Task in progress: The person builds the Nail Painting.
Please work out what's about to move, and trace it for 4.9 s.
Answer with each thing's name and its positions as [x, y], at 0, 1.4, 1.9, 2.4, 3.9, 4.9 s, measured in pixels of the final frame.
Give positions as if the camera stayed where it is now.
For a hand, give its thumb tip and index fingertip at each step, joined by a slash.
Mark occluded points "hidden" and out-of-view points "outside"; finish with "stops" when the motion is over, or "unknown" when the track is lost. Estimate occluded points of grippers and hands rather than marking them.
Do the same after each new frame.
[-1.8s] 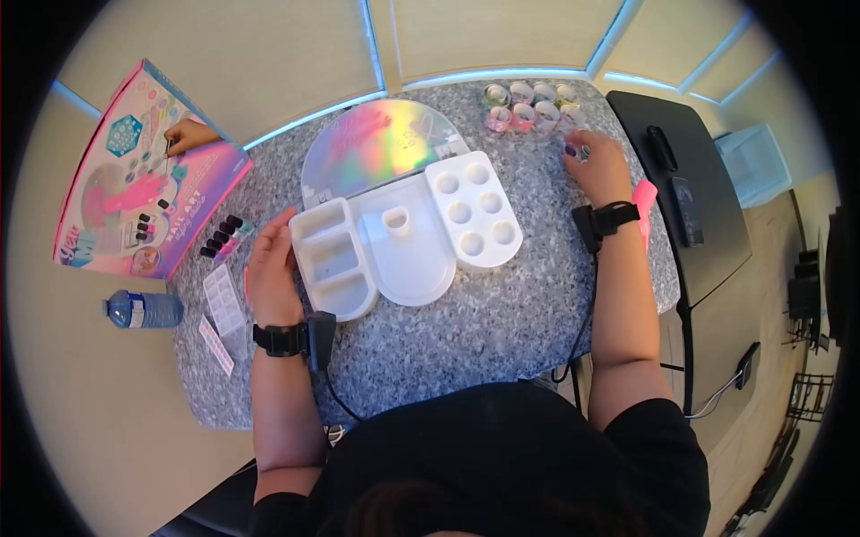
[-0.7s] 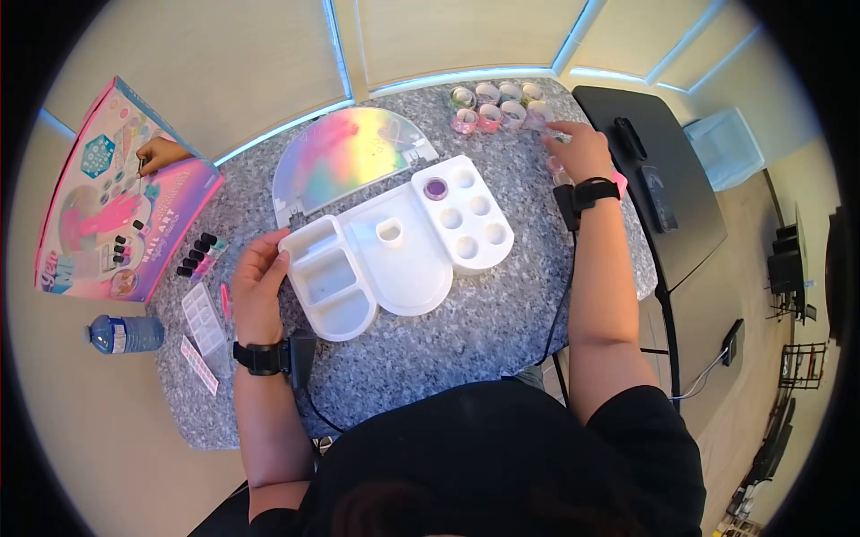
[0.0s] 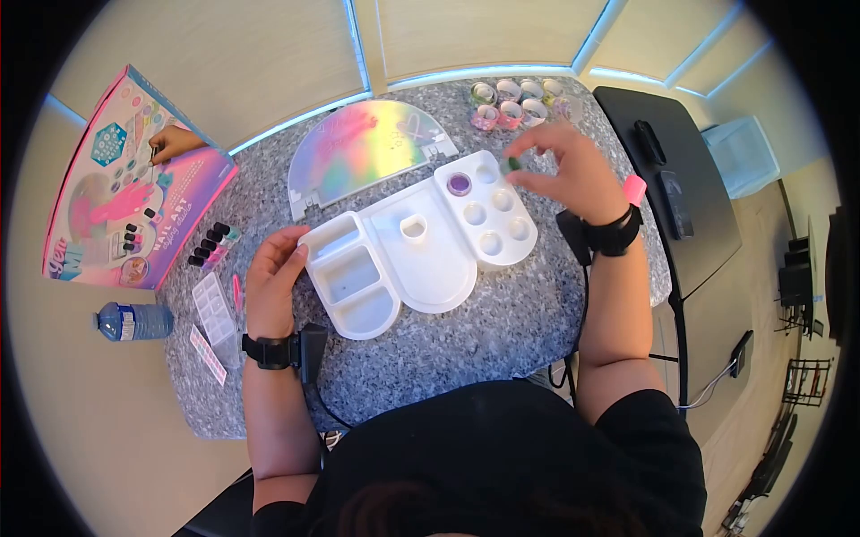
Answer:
green glitter pot: [513, 162] [484, 177] stops
pink glitter pot: hidden [500, 195] [470, 212] stops
blue glitter pot: [588, 157] [588, 157] [588, 157] [591, 152] [500, 204] [500, 204]
silver glitter pot: [585, 180] [585, 180] [585, 180] [585, 180] [544, 187] [474, 253]
right hand: [517, 169]/[515, 147] [511, 196]/[506, 178] [485, 221]/[471, 202] [581, 151]/[595, 137] [560, 195]/[554, 173] [593, 168]/[601, 147]

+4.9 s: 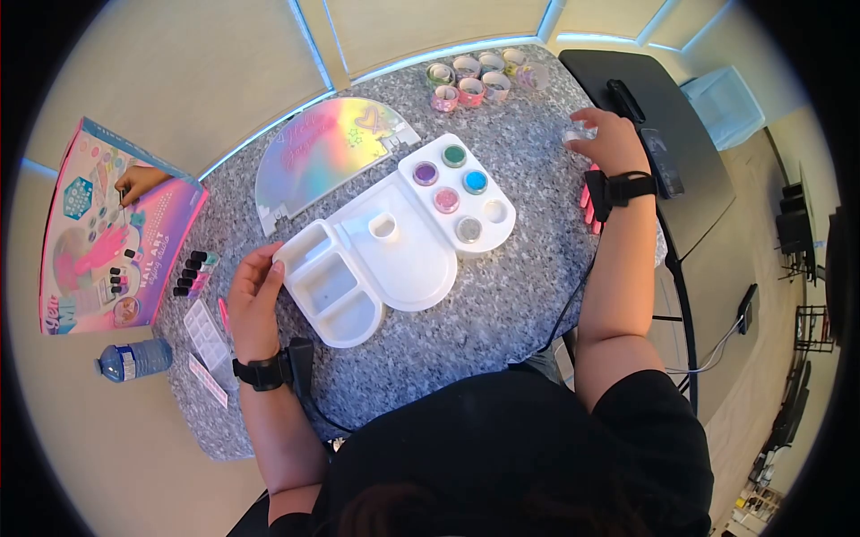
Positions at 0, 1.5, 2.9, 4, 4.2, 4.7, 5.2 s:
white glitter pot: [574, 134] [459, 249] [459, 249] hidden hidden hidden hidden
purple nail polish bottle: [185, 291] [185, 291] [271, 310] hidden hidden [270, 313] [270, 313]
hot pink nail polish bottle: [191, 283] [191, 283] [191, 283] [268, 322] [277, 312] stops
left hand: [276, 261]/[275, 244] [150, 291]/[140, 282] [276, 309]/[263, 291] [266, 329]/[258, 316] [281, 316]/[273, 306] [287, 316]/[269, 299] [285, 325]/[268, 297]
right hand: [567, 135]/[573, 111] [488, 116]/[476, 120] [411, 218]/[395, 181] [409, 222]/[396, 192] [409, 221]/[396, 192] unknown

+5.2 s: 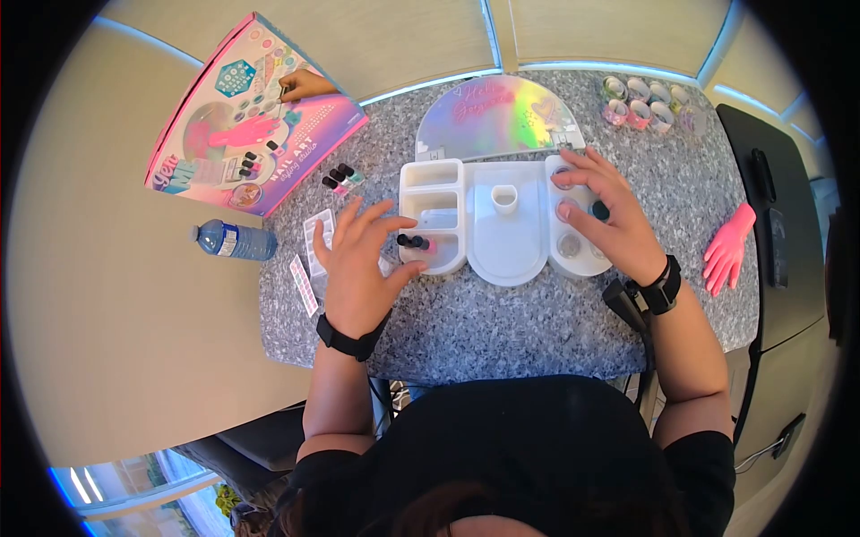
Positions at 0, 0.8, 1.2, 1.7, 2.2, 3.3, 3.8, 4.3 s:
light pink nail polish bottle: [335, 185] [335, 185] [320, 184] [438, 246] [434, 241] stops
white nail polish bottle: [343, 179] [343, 179] [343, 179] [343, 179] [343, 179] [341, 177] [353, 205] [444, 241]
left hand: [414, 260]/[410, 228] [336, 182]/[316, 171] [323, 185]/[312, 180] [431, 253]/[433, 236] [429, 253]/[428, 226] [340, 185]/[324, 170] [351, 209]/[337, 194] [441, 251]/[432, 231]

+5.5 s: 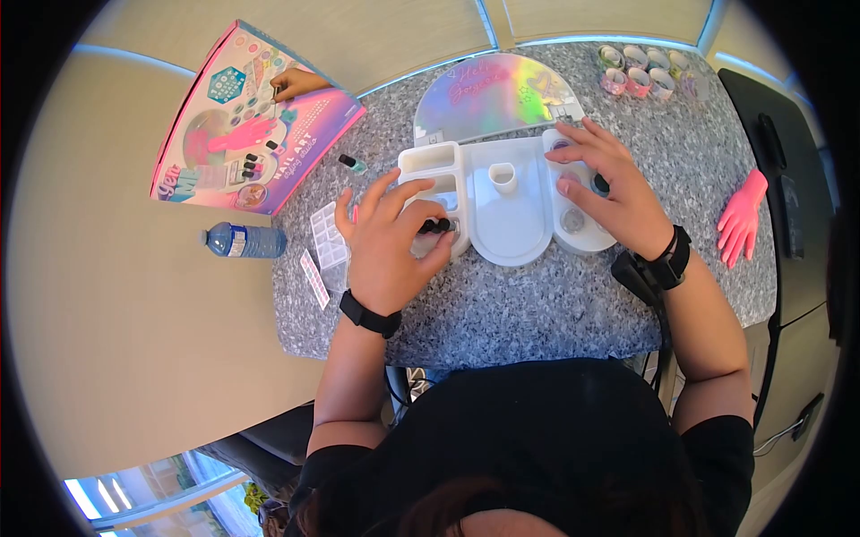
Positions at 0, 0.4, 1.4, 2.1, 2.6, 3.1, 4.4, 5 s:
teal nail polish bottle: [352, 164] [352, 164] [422, 250] stops
green nail foil roll: [610, 58] [610, 58] [610, 58] [610, 58] [610, 58] [610, 58] [539, 302] [549, 324]
lavender nail foil roll: [634, 58] [634, 58] [634, 58] [634, 58] [634, 58] [609, 53] [570, 262] [581, 268]
left hand: [443, 236]/[438, 218] [355, 170]/[334, 147] [413, 262]/[412, 250] [367, 195]/[366, 185] [358, 160]/[375, 151] [318, 166]/[347, 159] [399, 258]/[417, 248] [522, 307]/[541, 283]

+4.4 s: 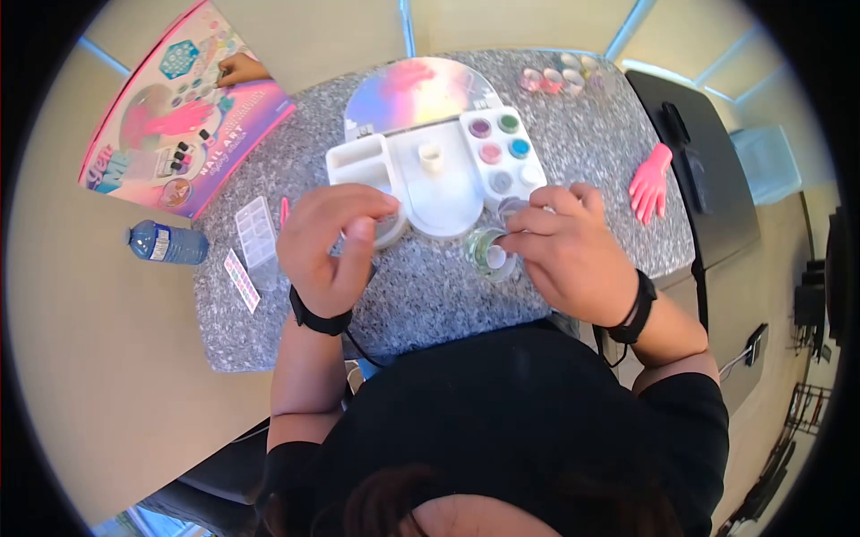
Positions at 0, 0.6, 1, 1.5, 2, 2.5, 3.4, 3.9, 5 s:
green nail foil roll: [489, 254] [499, 277] [497, 277] [495, 278] [498, 270] [496, 255] [493, 254] stops
lavender nail foil roll: [513, 212] [518, 229] [479, 279] [493, 295] [501, 281] [498, 268] [494, 266] [492, 269] [490, 261]
left hand: [365, 205]/[381, 198] [470, 266]/[486, 239] [474, 293]/[472, 266] [470, 296]/[466, 282] [473, 290]/[479, 275] [476, 279]/[489, 249] [477, 282]/[483, 259] [477, 271]/[486, 246] [475, 274]/[476, 254]
right hand: [536, 248]/[510, 240] [525, 250]/[516, 232] [501, 290]/[493, 280] [520, 298]/[517, 292] [525, 297]/[517, 290] [528, 287]/[521, 280] [521, 248]/[515, 235] [509, 253]/[510, 236] [543, 163]/[551, 150]

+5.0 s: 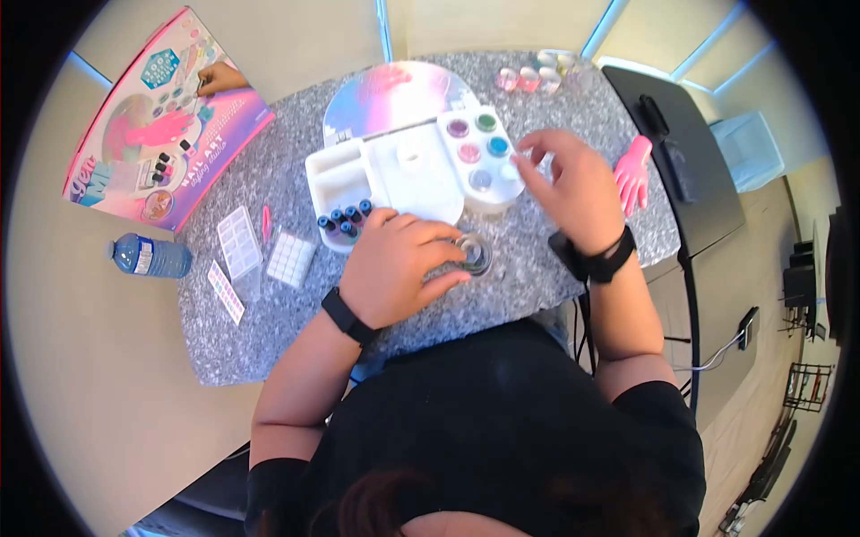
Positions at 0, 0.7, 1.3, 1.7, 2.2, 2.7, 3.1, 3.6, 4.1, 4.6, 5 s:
green nail foil roll: [470, 252] [471, 252] [471, 251] [478, 253] [473, 250] [473, 250] [473, 250] [475, 249] [469, 254] [471, 244] [458, 225]
lavender nail foil roll: [473, 259] [474, 258] [474, 257] [480, 260] [478, 257] [476, 255] [476, 255] [476, 255] [473, 257] [473, 248] [463, 229]
light blue nail foil roll: [547, 59] [537, 153] [520, 243] [522, 245] [458, 277] [470, 264] [476, 255] [476, 259] [482, 255] [476, 249] [472, 231]
gold nail foil roll: [566, 62] [550, 135] [529, 206] [544, 219] [545, 222] [545, 222] [545, 222] [545, 222] [545, 222] hidden hidden
right hand: [521, 158]/[530, 145] [557, 62]/[553, 62] [554, 227]/[534, 227] [544, 258]/[538, 251] [486, 289]/[490, 275] [500, 277]/[508, 266] [505, 294]/[514, 283] [501, 272]/[497, 248] [507, 267]/[514, 241] [498, 266]/[498, 239] [473, 256]/[473, 197]

